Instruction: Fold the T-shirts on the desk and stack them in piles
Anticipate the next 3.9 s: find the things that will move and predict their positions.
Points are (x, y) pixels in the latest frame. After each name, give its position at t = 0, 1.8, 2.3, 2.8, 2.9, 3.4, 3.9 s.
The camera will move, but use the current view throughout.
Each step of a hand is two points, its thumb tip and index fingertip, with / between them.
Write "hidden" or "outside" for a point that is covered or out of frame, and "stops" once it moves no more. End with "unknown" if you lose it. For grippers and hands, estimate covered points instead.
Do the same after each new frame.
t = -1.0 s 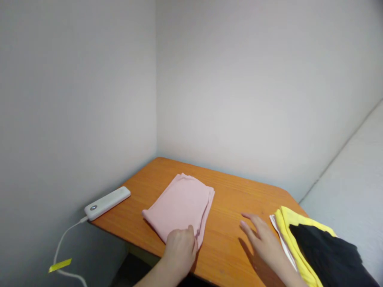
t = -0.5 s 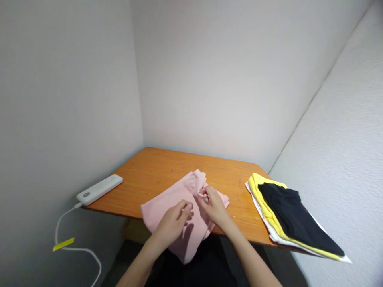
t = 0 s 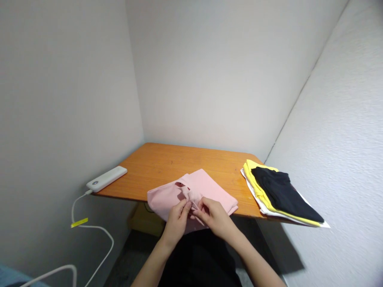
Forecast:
pink T-shirt: (193, 198) (222, 199) (200, 188) (189, 183) (189, 185) (192, 183) (192, 183)
left hand: (193, 204)/(195, 210) (115, 192)/(119, 173) unknown

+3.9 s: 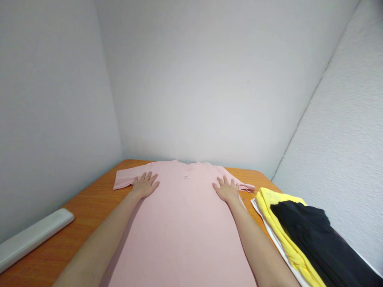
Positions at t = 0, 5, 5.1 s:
pink T-shirt: (184, 219) (177, 223) (177, 223)
right hand: (214, 185)/(218, 178) (191, 166)/(193, 162) (188, 165)/(189, 160)

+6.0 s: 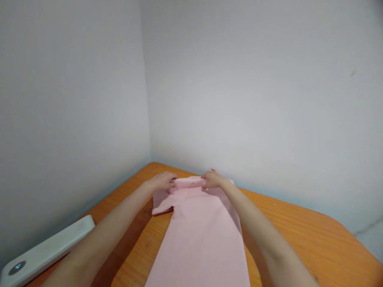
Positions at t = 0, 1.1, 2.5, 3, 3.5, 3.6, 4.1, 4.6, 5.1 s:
pink T-shirt: (199, 231) (202, 257) (196, 241) (194, 234) (193, 246) (193, 250) (199, 256) (198, 285) (198, 285)
left hand: (177, 184)/(175, 184) (181, 191)/(180, 182) (162, 185)/(158, 179) (159, 181)/(157, 177) unknown
right hand: (203, 189)/(203, 185) (214, 201)/(222, 190) (184, 204)/(192, 190) unknown

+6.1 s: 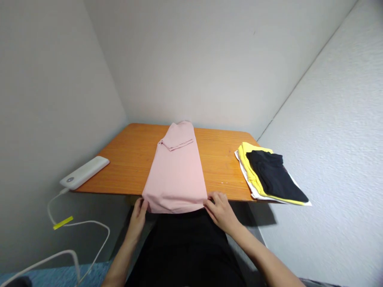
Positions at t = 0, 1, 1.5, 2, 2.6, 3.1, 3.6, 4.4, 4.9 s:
pink T-shirt: (177, 170) (178, 180) (179, 201) (181, 184) (180, 166) (180, 169) (180, 169) (183, 180) (258, 168)
left hand: (148, 201)/(148, 198) (149, 214)/(148, 208) (123, 251)/(124, 228) (132, 196)/(137, 194) (165, 142)/(164, 143) (177, 152)/(178, 146) (180, 172)/(181, 162) (179, 163)/(172, 162) unknown
right hand: (208, 207)/(205, 205) (206, 215)/(210, 216) (234, 247)/(227, 232) (233, 183)/(228, 179) (196, 142)/(199, 143) (183, 153)/(188, 143) (182, 170)/(185, 157) (207, 199)/(217, 189) (298, 182)/(302, 184)

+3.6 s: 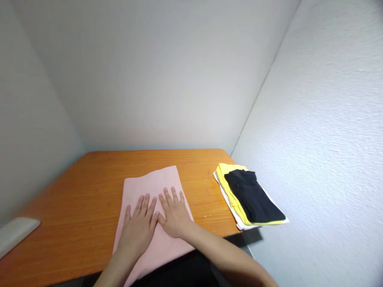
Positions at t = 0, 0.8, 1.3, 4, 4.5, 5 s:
pink T-shirt: (154, 217) (160, 225) (242, 206) outside outside (69, 186)
stack of folded white, yellow and black shirts: (248, 196) (248, 196) (248, 196) (117, 227) (38, 131) (83, 169)
black T-shirt with white logo: hidden hidden hidden (91, 229) outside (72, 159)
left hand: (155, 214)/(156, 199) (154, 200)/(144, 200) unknown
right hand: (157, 214)/(160, 194) (192, 248)/(201, 229) (280, 218)/(283, 216) (93, 259)/(54, 259) outside (78, 175)/(79, 170)

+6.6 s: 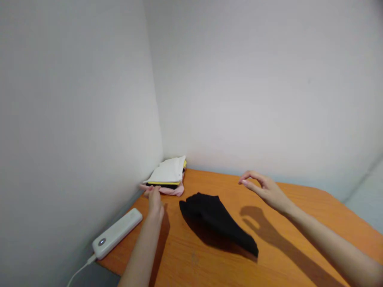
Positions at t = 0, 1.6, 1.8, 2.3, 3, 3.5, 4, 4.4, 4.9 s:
black T-shirt with white logo: (217, 219) outside outside outside outside (254, 255) stops
right hand: (242, 181)/(240, 185) outside unknown

